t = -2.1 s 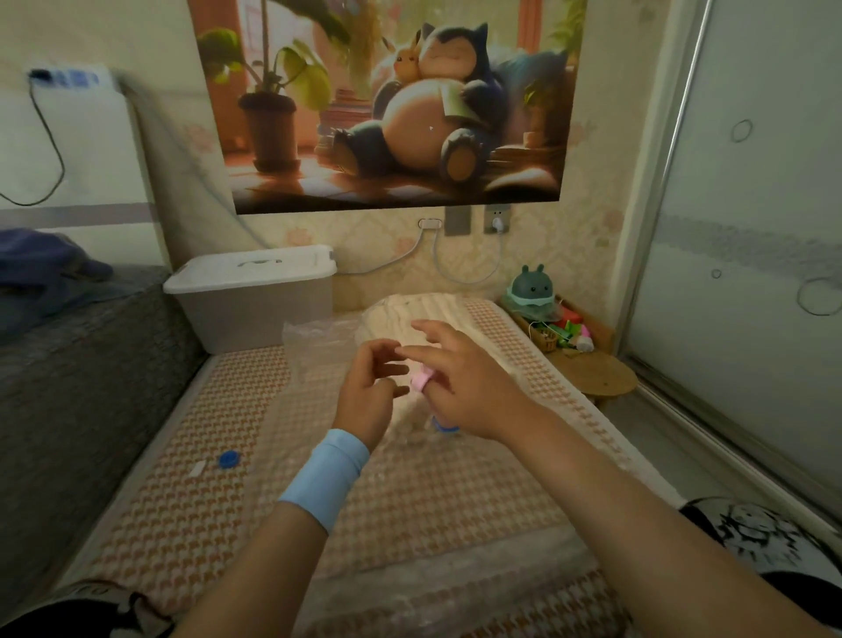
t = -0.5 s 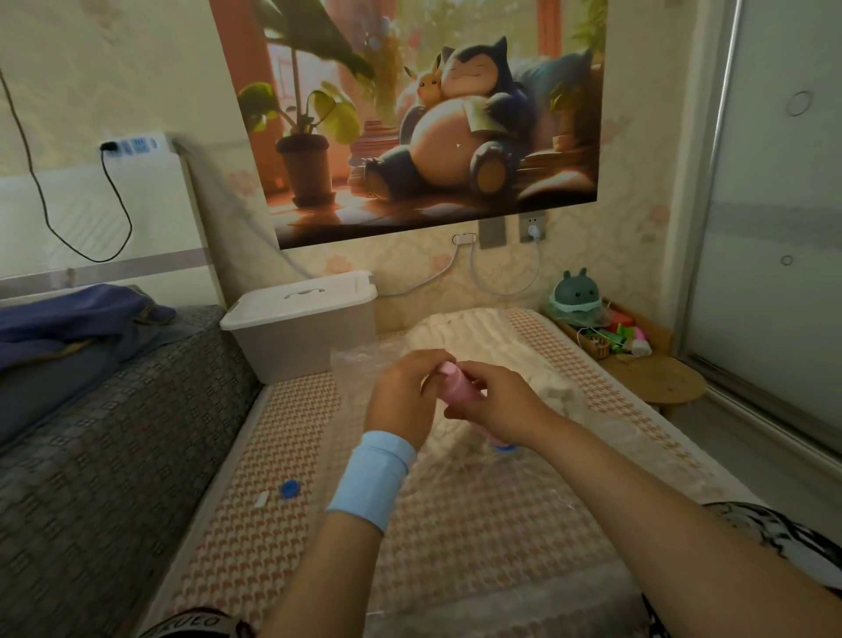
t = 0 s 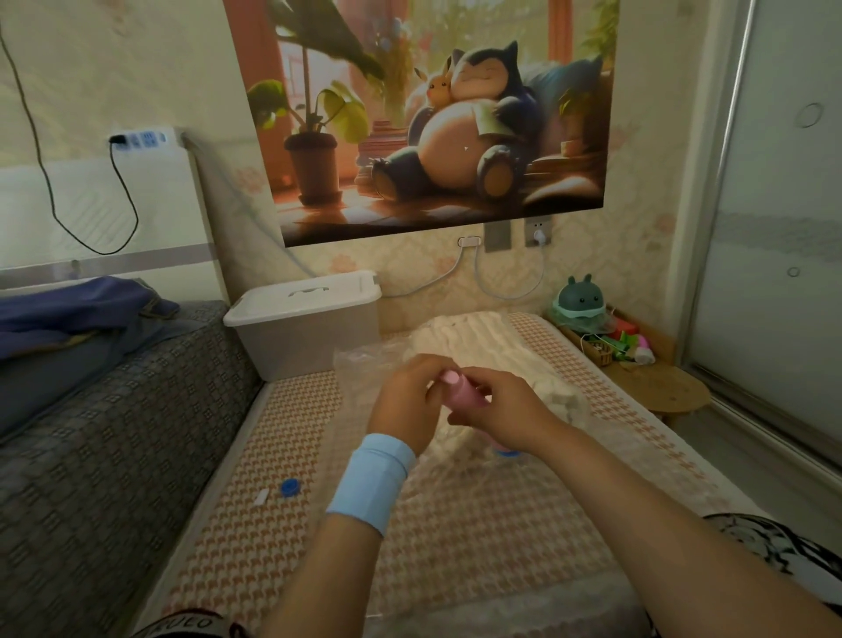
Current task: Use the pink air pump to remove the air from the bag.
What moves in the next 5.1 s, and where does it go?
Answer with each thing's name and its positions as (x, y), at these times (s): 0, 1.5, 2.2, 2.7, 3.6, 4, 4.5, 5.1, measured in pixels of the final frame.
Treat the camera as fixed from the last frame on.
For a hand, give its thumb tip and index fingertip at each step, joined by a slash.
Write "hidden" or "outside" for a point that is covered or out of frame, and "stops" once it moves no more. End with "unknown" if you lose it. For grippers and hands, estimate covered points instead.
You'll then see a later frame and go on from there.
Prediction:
left hand: (447, 378)/(460, 374) (446, 377)/(460, 369) (420, 321)/(431, 314) (436, 345)/(445, 339) (451, 374)/(462, 365) (397, 311)/(405, 300) (385, 299)/(398, 285) (410, 329)/(421, 316)

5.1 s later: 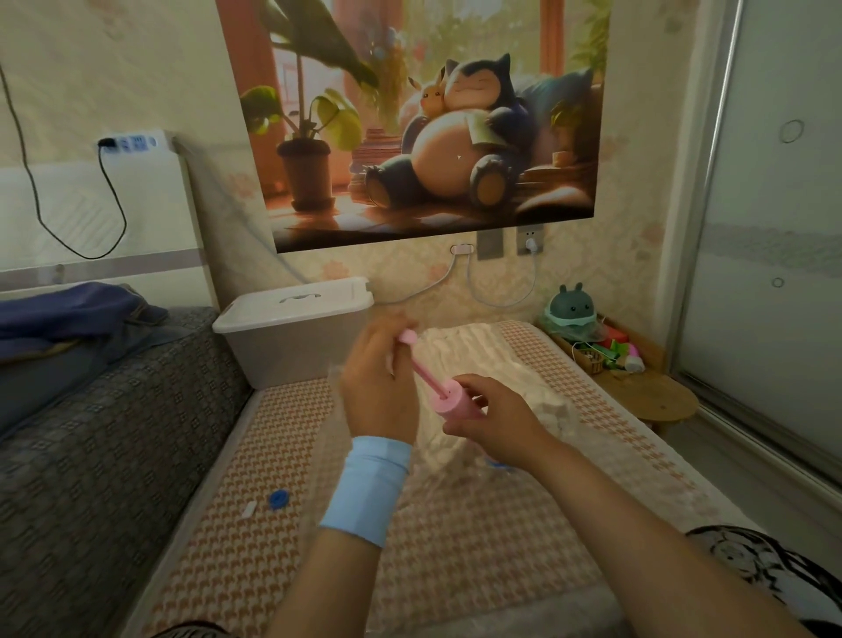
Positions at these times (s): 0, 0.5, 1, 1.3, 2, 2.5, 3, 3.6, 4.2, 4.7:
left hand: (403, 339)/(414, 326) (377, 306)/(386, 290) (379, 294)/(388, 284) (442, 386)/(455, 382) (437, 375)/(447, 372) (441, 392)/(451, 387) (426, 365)/(437, 360) (433, 372)/(444, 366) (448, 384)/(457, 380) (419, 360)/(430, 351)

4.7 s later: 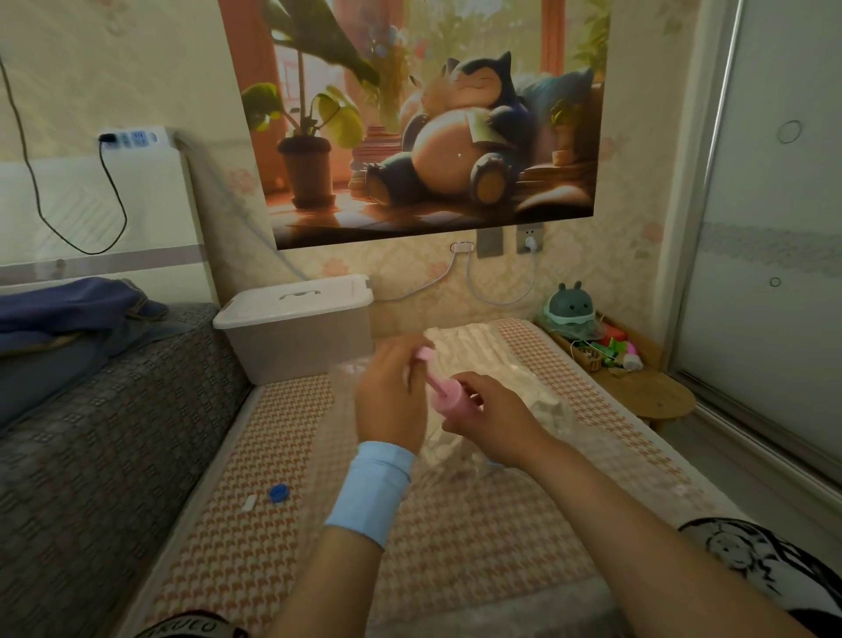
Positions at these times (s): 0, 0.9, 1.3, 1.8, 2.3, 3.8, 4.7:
left hand: (420, 358)/(430, 348) (389, 309)/(394, 302) (438, 382)/(446, 371) (439, 385)/(445, 378) (401, 348)/(412, 341) (401, 319)/(409, 316) (420, 370)/(432, 365)

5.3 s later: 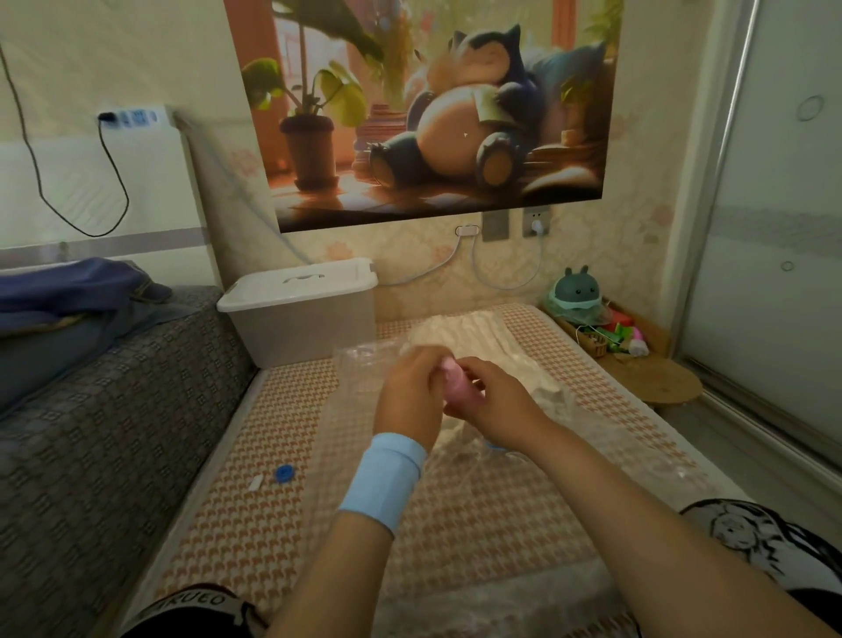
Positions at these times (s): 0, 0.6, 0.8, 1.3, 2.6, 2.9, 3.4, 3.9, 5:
pink hand air pump: (458, 387) (457, 383) (460, 379) (454, 381) (457, 380) (452, 384) (449, 375) (478, 392) (549, 385)
left hand: (436, 366)/(451, 364) (439, 359)/(451, 355) (422, 315)/(433, 312) (442, 354)/(451, 354) (426, 325)/(433, 322) (379, 290)/(389, 275) (367, 256)/(378, 252) (451, 367)/(460, 316) (563, 406)/(554, 363)
right hand: (440, 403)/(443, 370) (439, 399)/(443, 368) (446, 397)/(448, 363) (438, 398)/(441, 365) (444, 399)/(446, 364) (440, 405)/(442, 368) (439, 398)/(441, 363) (458, 375)/(462, 359) (600, 297)/(573, 280)

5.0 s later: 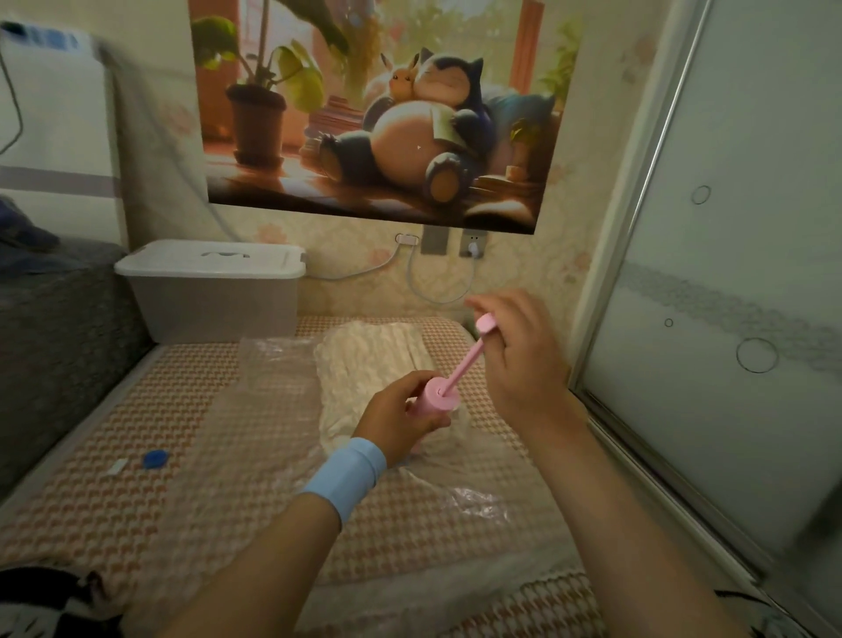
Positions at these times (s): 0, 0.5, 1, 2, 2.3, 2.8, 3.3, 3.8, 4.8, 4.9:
right hand: (491, 322)/(470, 303) (527, 304)/(504, 287) (514, 298)/(492, 287) (451, 366)/(429, 358) (468, 329)/(446, 311) (491, 294)/(469, 281) (482, 303)/(461, 290) (463, 346)/(442, 336) (446, 382)/(427, 377) (441, 387)/(426, 385)

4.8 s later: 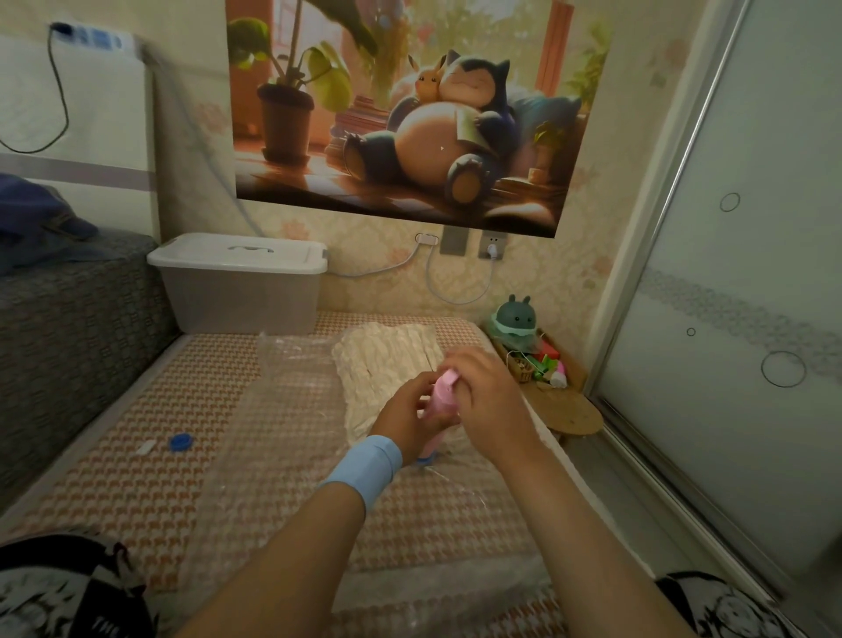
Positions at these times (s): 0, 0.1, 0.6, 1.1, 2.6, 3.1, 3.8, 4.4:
pink hand air pump: (442, 403) (443, 403) (441, 398) (440, 400) (430, 402) (430, 400) (424, 413) (426, 409)
left hand: (460, 416)/(453, 384) (460, 414)/(454, 381) (457, 412)/(452, 380) (451, 416)/(447, 383) (446, 412)/(441, 379) (443, 416)/(441, 383) stops
right hand: (463, 378)/(444, 373) (458, 383)/(443, 381) (460, 374)/(443, 372) (475, 316)/(457, 309) (441, 379)/(427, 378) (445, 359)/(426, 350) (429, 381)/(414, 380) (436, 347)/(420, 343)

